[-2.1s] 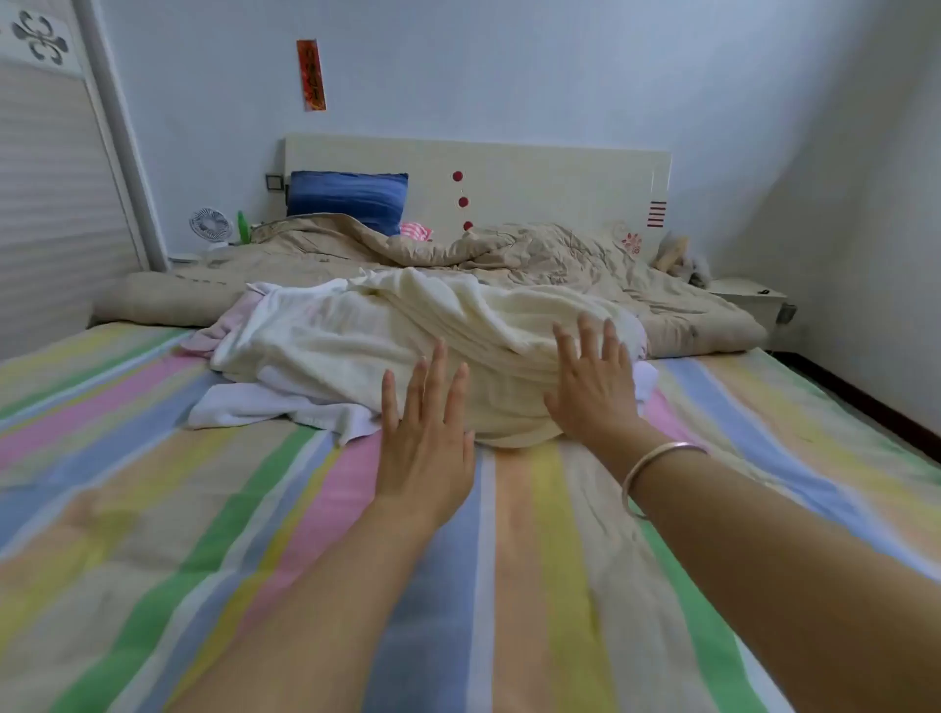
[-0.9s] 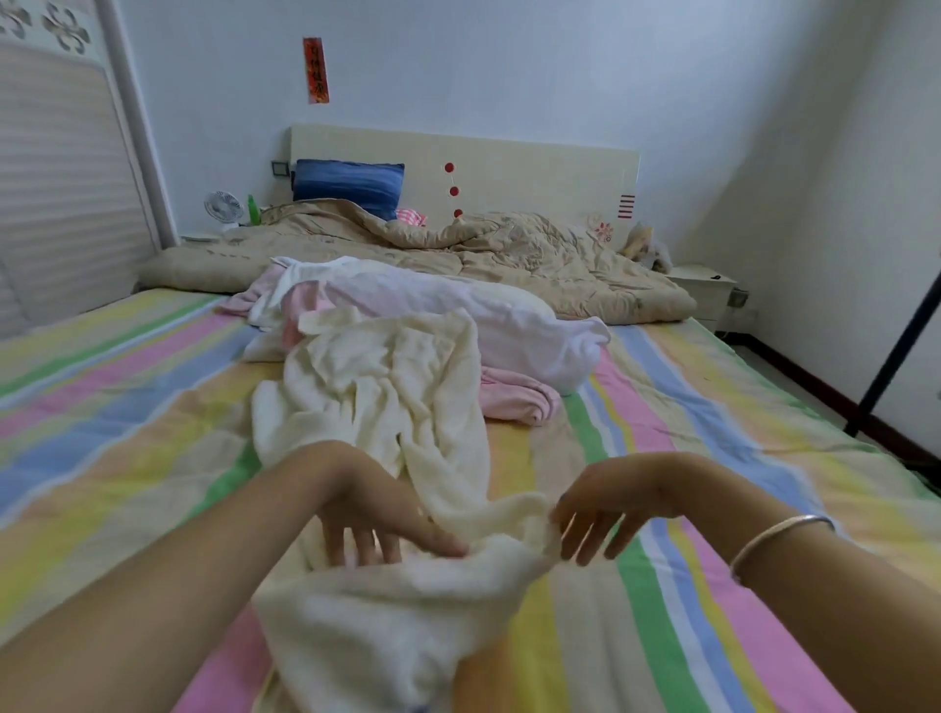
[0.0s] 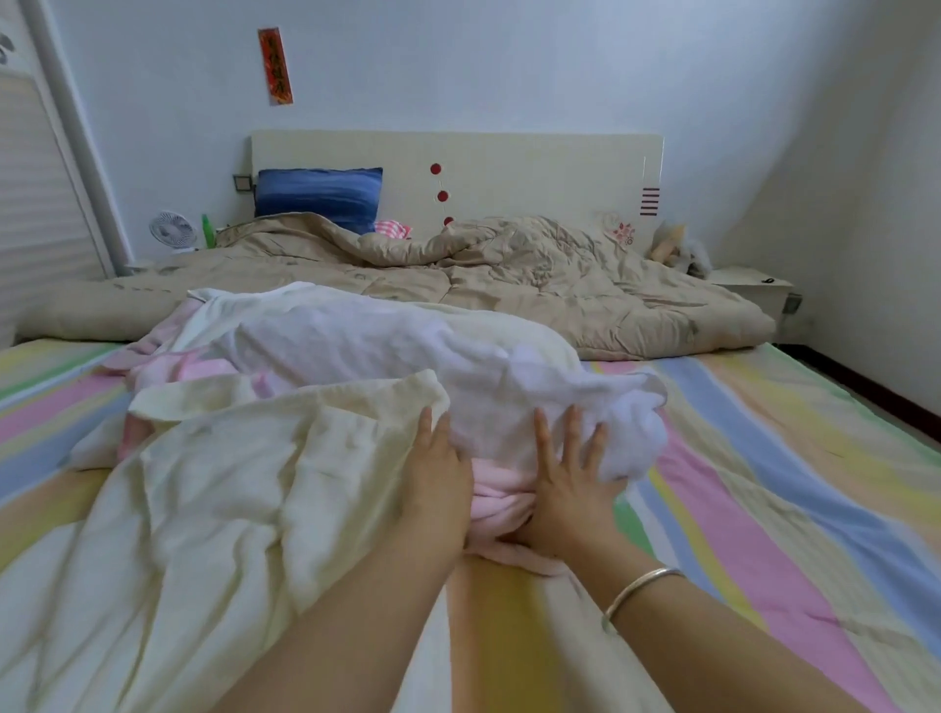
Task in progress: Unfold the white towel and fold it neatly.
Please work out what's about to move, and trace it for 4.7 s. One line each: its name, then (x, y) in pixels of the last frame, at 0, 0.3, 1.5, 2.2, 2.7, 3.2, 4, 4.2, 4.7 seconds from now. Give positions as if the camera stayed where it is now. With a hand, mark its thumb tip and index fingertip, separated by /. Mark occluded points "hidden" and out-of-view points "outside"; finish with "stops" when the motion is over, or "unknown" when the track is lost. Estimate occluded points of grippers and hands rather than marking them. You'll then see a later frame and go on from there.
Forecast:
cream-white towel: (221, 537) (221, 537) (260, 682) outside outside outside outside (776, 586) (727, 555)
pale lavender-white towel: (441, 368) (438, 335) (420, 342) stops
pink towel: (493, 500) (505, 414) (406, 438) stops
left hand: (470, 499)/(467, 438) (477, 381)/(474, 357) (473, 631)/(467, 592) outside outside outside (650, 574)/(650, 593) (675, 396)/(656, 393) (793, 490)/(723, 445)
right hand: (500, 498)/(553, 407) (545, 398)/(537, 357) (630, 538)/(617, 532) outside unknown

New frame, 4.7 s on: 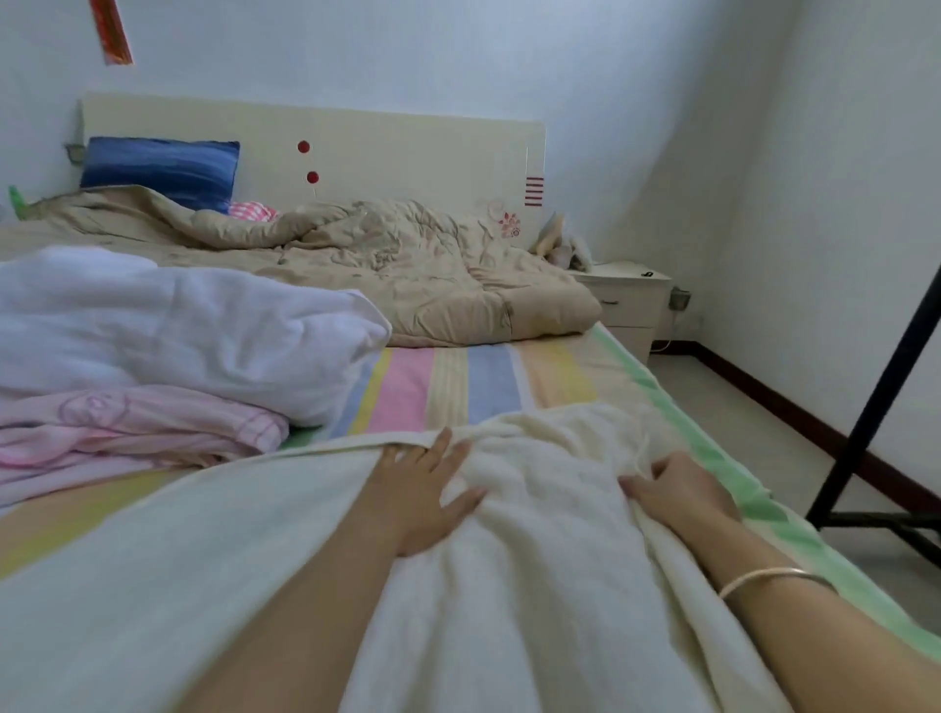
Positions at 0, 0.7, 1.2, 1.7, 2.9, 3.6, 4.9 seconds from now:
cream-white towel: (441, 581) outside hidden hidden hidden hidden (484, 629)
left hand: (485, 495)/(467, 441) outside unknown
right hand: (616, 474)/(646, 482) outside unknown

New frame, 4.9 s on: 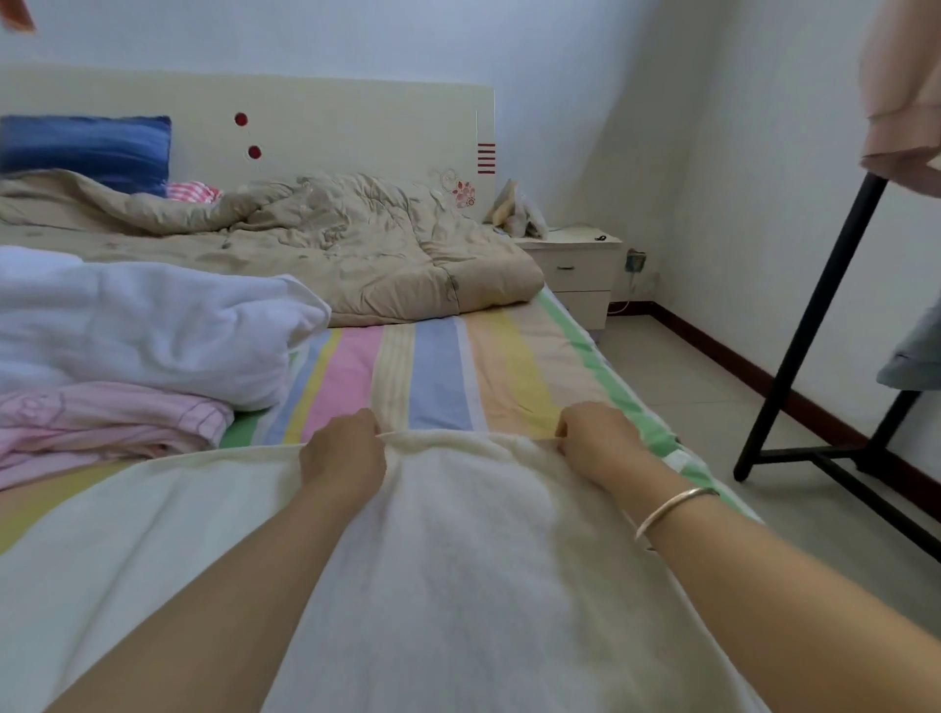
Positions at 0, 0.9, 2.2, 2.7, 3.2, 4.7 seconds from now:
cream-white towel: (426, 573) outside hidden hidden outside hidden
left hand: (366, 432)/(367, 428) (86, 593)/(137, 553) unknown
right hand: (570, 430)/(563, 430) outside/(142, 711) unknown

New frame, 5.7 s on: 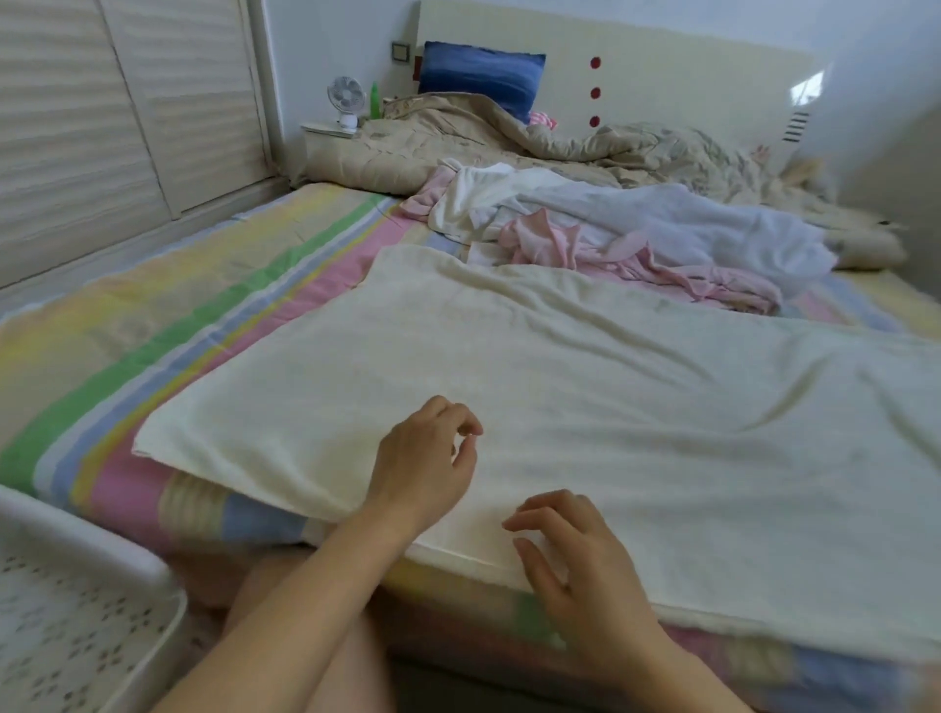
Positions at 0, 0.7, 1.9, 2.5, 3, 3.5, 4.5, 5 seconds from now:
cream-white towel: (603, 434) (707, 438) (822, 472) (908, 504) outside outside (652, 399) (591, 410)
left hand: (473, 430)/(484, 428) (877, 677)/(861, 644) outside outside outside (905, 567)/(838, 510) (302, 390)/(307, 376) (243, 399)/(213, 416)
right hand: (519, 541)/(503, 528) outside outside outside outside outside (442, 458)/(443, 432) (414, 466)/(403, 449)

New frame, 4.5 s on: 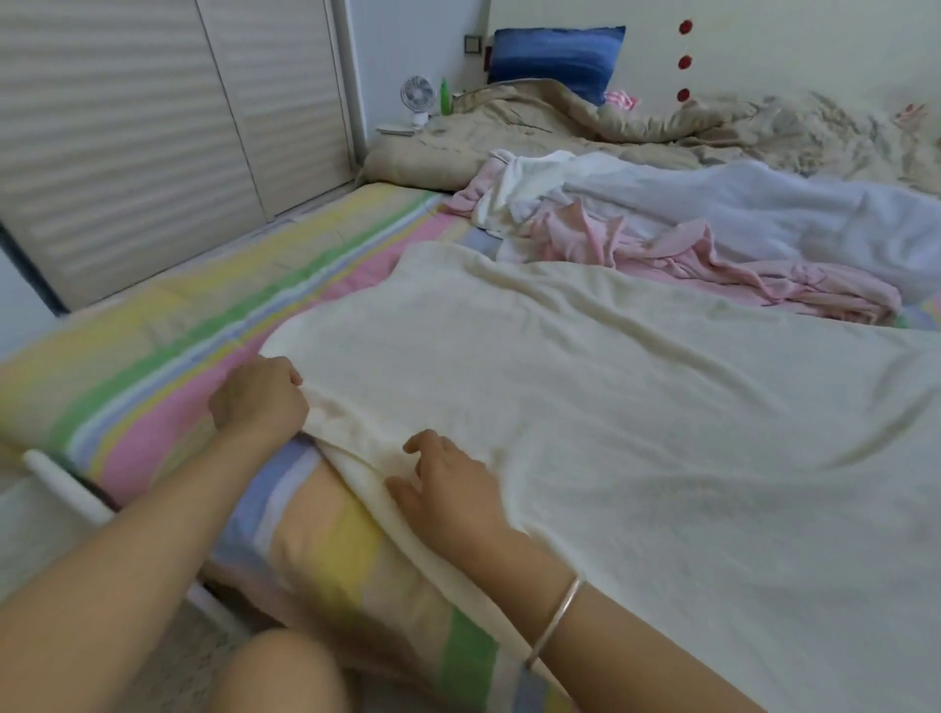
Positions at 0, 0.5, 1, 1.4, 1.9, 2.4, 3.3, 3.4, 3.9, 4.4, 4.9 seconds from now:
cream-white towel: (647, 426) (566, 433) (521, 451) (624, 439) (624, 439) (624, 439) (624, 439) (624, 439) (624, 439) (527, 382) (522, 377)
left hand: (282, 389)/(294, 375) (240, 393)/(216, 408) (183, 418)/(183, 383) (404, 459)/(408, 421) (484, 561)/(499, 505) (651, 607)/(647, 531) (672, 537)/(664, 476) (588, 488)/(577, 431) (421, 275)/(421, 271) (448, 231)/(433, 262) (413, 245)/(407, 248)
right hand: (394, 471)/(407, 442) (376, 475)/(360, 457) (228, 532)/(226, 524) (447, 589)/(469, 520) (629, 610)/(665, 556) (747, 711)/(781, 614) (727, 559)/(779, 519) (642, 500)/(692, 466) (506, 287)/(509, 291) (488, 276)/(494, 276) (464, 248)/(470, 250)

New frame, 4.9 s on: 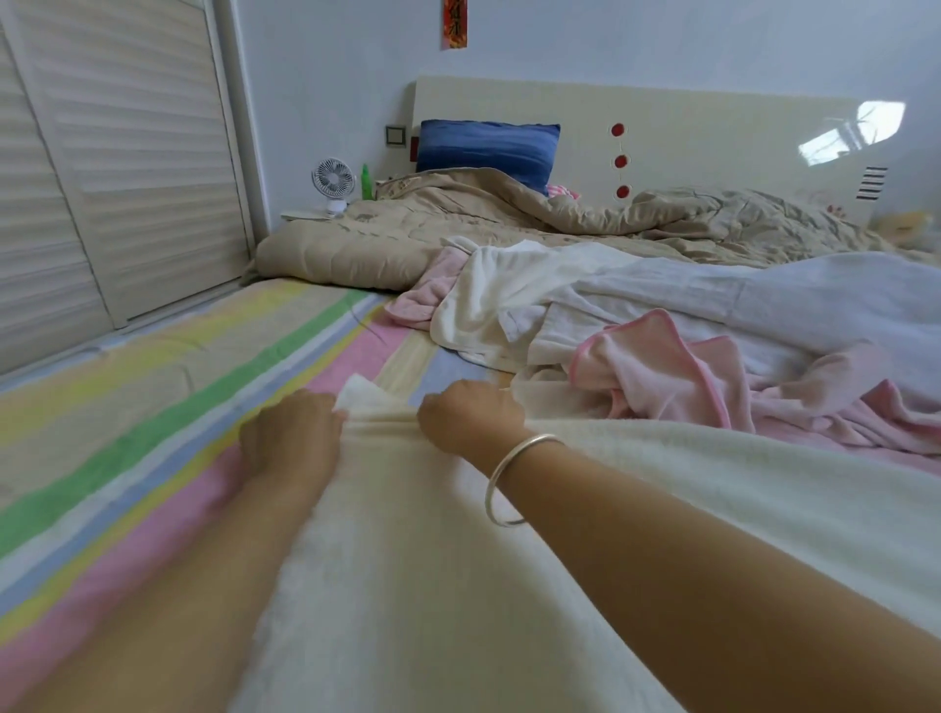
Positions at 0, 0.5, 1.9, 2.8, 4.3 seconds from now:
cream-white towel: (515, 559) (531, 557) (659, 569) (757, 578) hidden
left hand: (341, 397)/(326, 401) (358, 422)/(376, 389) (712, 441)/(671, 439) (686, 442)/(681, 416) unknown
right hand: (447, 403)/(454, 402) (489, 421)/(468, 372) (823, 470)/(773, 471) (844, 467)/(827, 437) unknown

